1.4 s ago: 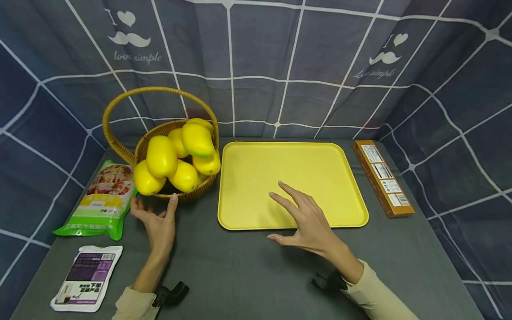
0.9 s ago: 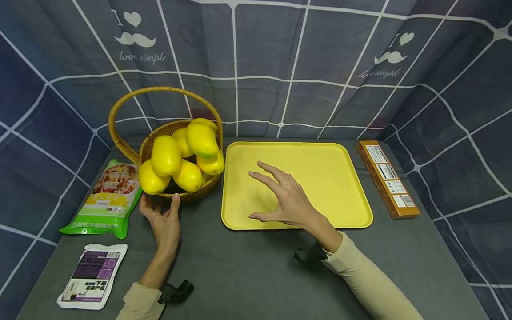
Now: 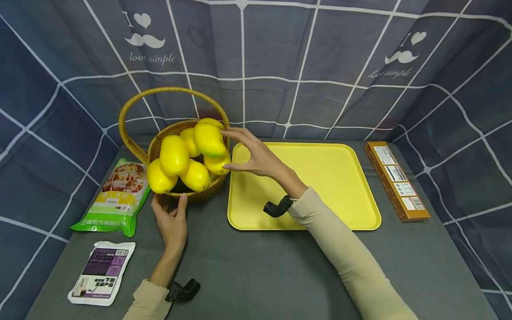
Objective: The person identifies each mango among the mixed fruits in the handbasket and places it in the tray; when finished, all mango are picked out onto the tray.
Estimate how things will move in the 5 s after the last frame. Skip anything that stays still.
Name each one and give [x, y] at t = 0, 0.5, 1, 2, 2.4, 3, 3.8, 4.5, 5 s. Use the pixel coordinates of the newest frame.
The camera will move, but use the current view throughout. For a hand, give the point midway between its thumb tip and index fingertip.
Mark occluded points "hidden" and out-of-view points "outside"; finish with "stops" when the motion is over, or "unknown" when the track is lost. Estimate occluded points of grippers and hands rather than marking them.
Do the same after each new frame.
yellow mango with green tip: [209, 140] [209, 140] [209, 140] [214, 146] [227, 151] [250, 158] stops
right hand: [220, 149] [209, 142] [205, 142] [211, 152] [225, 159] [247, 164] stops

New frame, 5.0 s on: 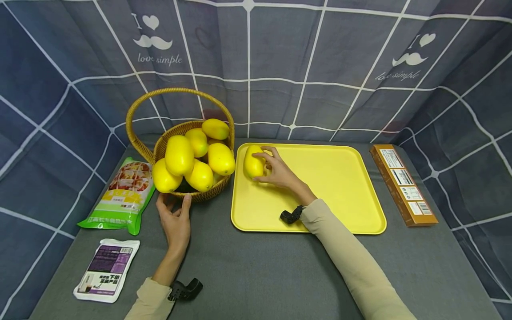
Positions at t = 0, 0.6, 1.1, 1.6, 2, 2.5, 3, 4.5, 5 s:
yellow mango: [221, 159] [221, 159] [221, 159] [221, 159] [221, 159] [220, 160] [224, 160] [262, 158] [283, 156]
right hand: [251, 167] [252, 167] [255, 165] [237, 158] [220, 160] [216, 163] [220, 164] [258, 164] [281, 161]

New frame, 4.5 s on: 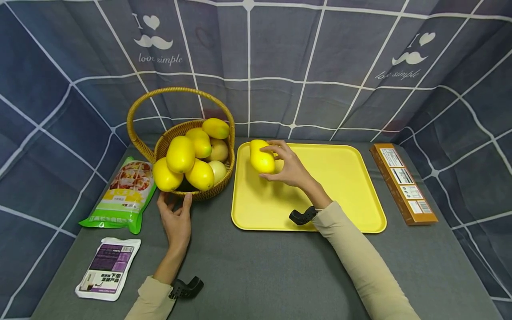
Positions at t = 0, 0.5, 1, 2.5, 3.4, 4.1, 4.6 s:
yellow mango: [262, 156] [283, 155] [289, 159] stops
right hand: [259, 163] [281, 160] [286, 164] [287, 165] [235, 172] [197, 164] [178, 158]

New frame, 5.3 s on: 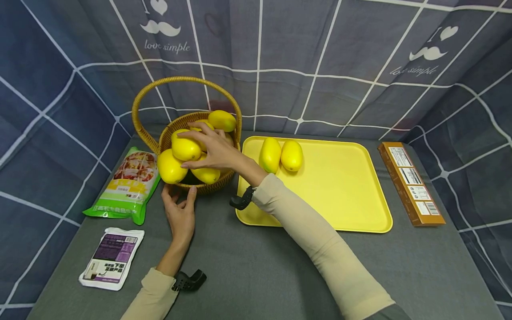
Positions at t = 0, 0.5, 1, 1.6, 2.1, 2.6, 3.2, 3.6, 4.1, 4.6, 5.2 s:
yellow mango: [186, 146] [186, 145] [192, 144] [216, 148] [238, 157] [256, 175] [261, 186] [260, 189] [261, 189] [260, 189] [260, 193]
right hand: [176, 151] [178, 149] [186, 149] [212, 154] [234, 165] [253, 184] [255, 195] [256, 197] [257, 197] [258, 196] [222, 175]

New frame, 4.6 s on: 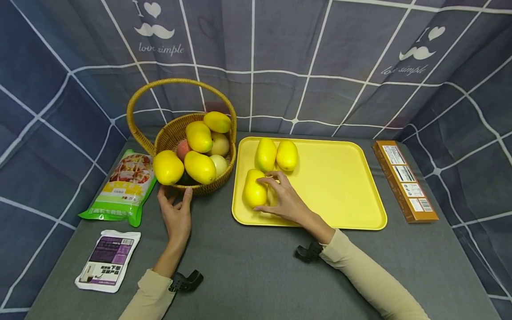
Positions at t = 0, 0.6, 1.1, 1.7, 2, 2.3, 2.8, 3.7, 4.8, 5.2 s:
yellow mango: [200, 167] [200, 167] [200, 167] [201, 166] [206, 168] [214, 167] [227, 162] [293, 141] [308, 157] [309, 158]
right hand: [254, 196] [217, 176] [196, 169] [199, 171] [205, 172] [213, 173] [227, 168] [296, 145] [309, 159] [311, 161]

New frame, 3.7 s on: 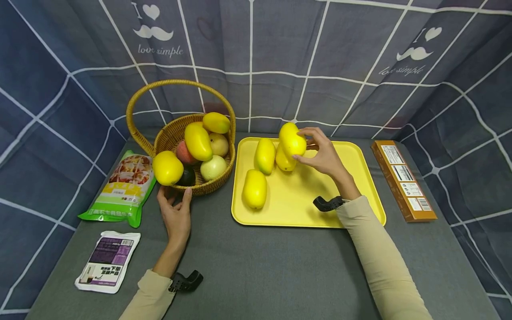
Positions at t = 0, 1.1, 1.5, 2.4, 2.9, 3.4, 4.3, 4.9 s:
yellow mango: [292, 141] [307, 157] stops
yellow mango: [198, 141] [198, 141] [198, 141] [198, 141] [198, 141] [194, 141] [200, 145] [213, 149]
right hand: [295, 145] [308, 159] [310, 161] [236, 151] [203, 152] [193, 149] [199, 152] [213, 156]

